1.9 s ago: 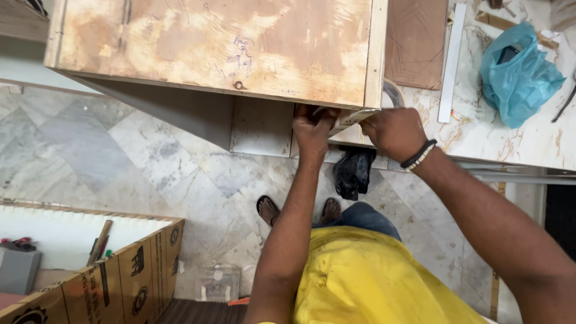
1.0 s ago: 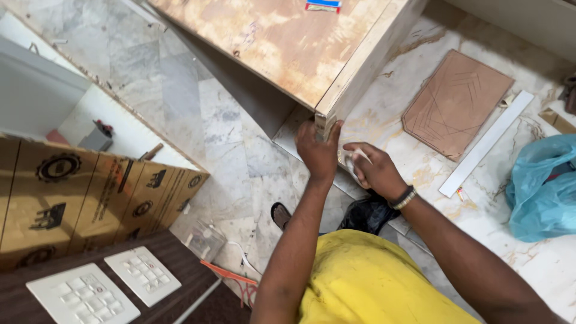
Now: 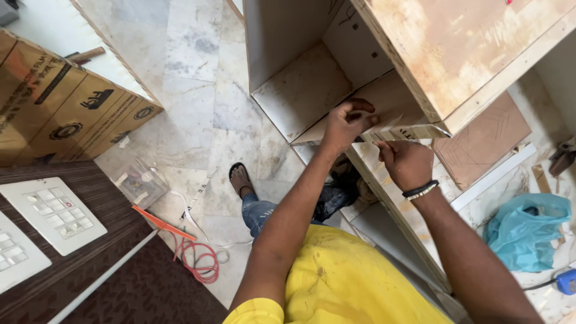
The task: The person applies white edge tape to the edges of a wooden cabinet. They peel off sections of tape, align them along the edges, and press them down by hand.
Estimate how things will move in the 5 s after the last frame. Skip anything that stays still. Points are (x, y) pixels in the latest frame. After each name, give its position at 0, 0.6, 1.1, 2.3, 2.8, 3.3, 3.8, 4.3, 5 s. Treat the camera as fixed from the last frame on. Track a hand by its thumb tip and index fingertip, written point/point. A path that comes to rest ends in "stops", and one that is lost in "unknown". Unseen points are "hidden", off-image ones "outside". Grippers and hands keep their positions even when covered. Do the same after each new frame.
roll of white masking tape: (374, 165) (374, 157) (380, 209) (332, 209) (375, 164) (387, 141) (390, 139) (449, 123) (386, 194)
left hand: (373, 117)/(370, 114) (377, 134)/(364, 125) (370, 135)/(358, 124) (338, 198)/(342, 174) (335, 140)/(336, 138) (350, 126)/(349, 122) (365, 146)/(354, 136) (366, 143)/(354, 134) (366, 147)/(356, 134)
right hand: (378, 141)/(381, 152) (376, 137)/(367, 141) (395, 188)/(377, 187) (315, 217)/(348, 185) (356, 165)/(362, 152) (365, 147)/(366, 143) (369, 146)/(369, 140) (461, 116)/(448, 116) (399, 183)/(385, 183)

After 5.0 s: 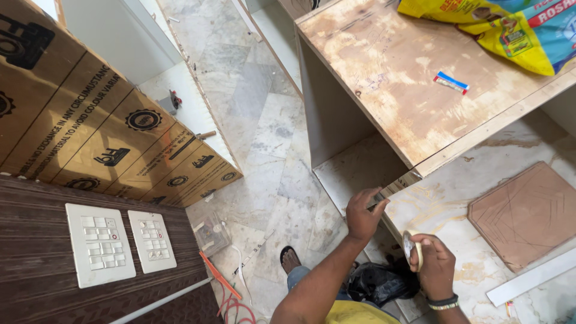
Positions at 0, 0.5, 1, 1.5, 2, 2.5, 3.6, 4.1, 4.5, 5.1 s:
roll of white masking tape: (413, 251) (406, 251) (382, 256) (366, 280) (366, 246) (379, 227) hidden hidden (377, 226) (360, 233)
left hand: (389, 201)/(380, 189) (388, 202)/(380, 190) (386, 206)/(377, 194) (369, 211)/(365, 199) (372, 210)/(367, 200) (367, 219)/(360, 200) (368, 201)/(371, 198) (378, 209)/(370, 203) (378, 205)/(369, 201) (359, 231)/(361, 223)
right hand: (425, 241)/(412, 241) (416, 239)/(404, 240) (390, 256)/(380, 258) (371, 273)/(363, 273) (359, 245)/(369, 234) (366, 233)/(386, 217) (363, 204)/(375, 198) (380, 210)/(397, 209) (386, 216)/(405, 214) (353, 237)/(370, 217)

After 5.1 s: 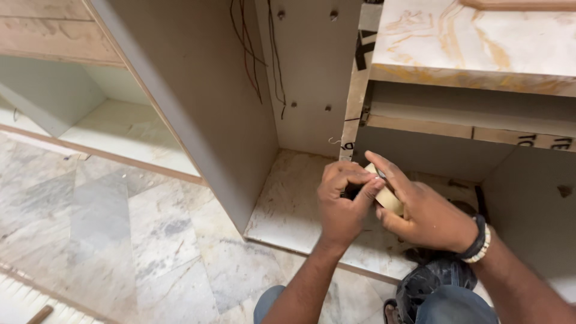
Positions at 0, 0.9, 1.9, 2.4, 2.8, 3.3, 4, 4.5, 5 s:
roll of white masking tape: (385, 192) hidden (396, 91) (405, 187) (382, 201) (413, 189) hidden hidden (274, 89)
left hand: (385, 183)/(372, 169) (348, 74)/(345, 78) (370, 93)/(349, 92) (367, 91)/(349, 79) (368, 96)/(349, 73) (430, 203)/(414, 179) (375, 30)/(374, 23) (355, 44)/(350, 40) (355, 49)/(362, 50)
right hand: (382, 213)/(374, 151) (388, 103)/(397, 102) (384, 105)/(381, 94) (391, 221)/(382, 208) (385, 206)/(376, 198) (408, 216)/(422, 156) (313, 69)/(304, 74) (327, 69)/(329, 39) (320, 71)/(315, 92)

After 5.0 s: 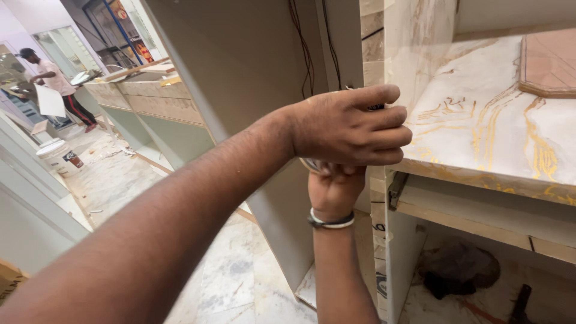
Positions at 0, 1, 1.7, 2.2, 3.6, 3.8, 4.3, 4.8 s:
roll of white masking tape: (315, 166) (354, 298) (332, 214) hidden (329, 304) (387, 303) (405, 264) (405, 280)
left hand: (382, 140)/(387, 142) (363, 288)/(359, 277) (408, 231)/(415, 222) (380, 222)/(396, 218) (365, 246)/(377, 232) (376, 249)/(367, 219) (381, 250)/(372, 221) (393, 253)/(372, 231)
right hand: (362, 152)/(353, 172) (344, 296)/(363, 258) (351, 223)/(343, 222) (357, 216)/(361, 204) (324, 288)/(318, 298) (384, 305)/(376, 293) (403, 262)/(402, 223) (405, 282)/(408, 248)

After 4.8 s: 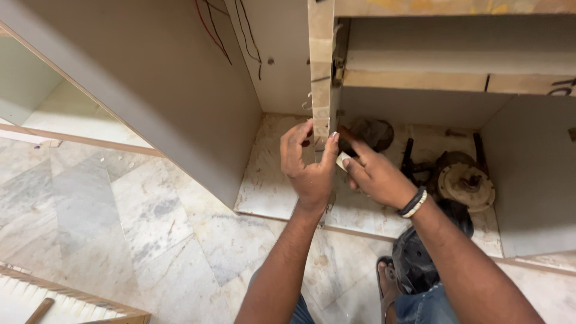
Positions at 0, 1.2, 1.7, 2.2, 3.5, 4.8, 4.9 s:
roll of white masking tape: (344, 162) (361, 178) (356, 128) (358, 124) (357, 189) hidden hidden
left hand: (334, 139)/(311, 121) (322, 179)/(324, 179) (293, 152)/(296, 153) (315, 130)/(311, 125) (336, 161)/(315, 141) (508, 208)/(466, 177) (457, 279)/(428, 236)
right hand: (345, 163)/(342, 131) (349, 189)/(342, 172) (335, 149)/(338, 144) (334, 152)/(334, 144) (343, 186)/(346, 157) unknown

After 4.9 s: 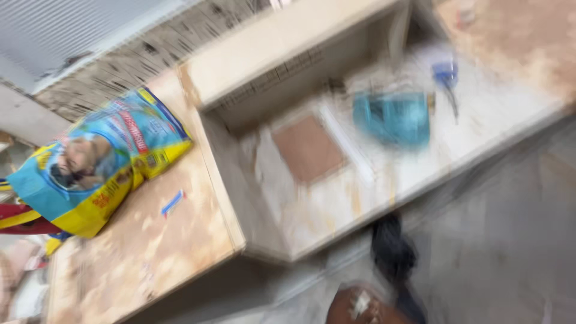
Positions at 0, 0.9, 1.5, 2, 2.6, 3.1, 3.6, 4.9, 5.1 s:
roll of white masking tape: hidden outside (298, 321) (277, 287) (265, 281) (261, 271) (258, 263) (282, 282) (279, 279)
left hand: (374, 313)/(361, 299) outside (327, 290)/(320, 278) (300, 259)/(296, 252) (296, 272)/(293, 261) (287, 261)/(291, 256) (290, 261)/(293, 257) (303, 260)/(303, 250) (298, 276)/(300, 264)
right hand: (403, 323)/(403, 288) outside/(433, 314) (313, 307)/(303, 299) (292, 276)/(284, 272) (278, 270)/(276, 270) (278, 261)/(280, 257) (268, 260)/(271, 257) (293, 274)/(289, 270) (290, 272)/(287, 267)

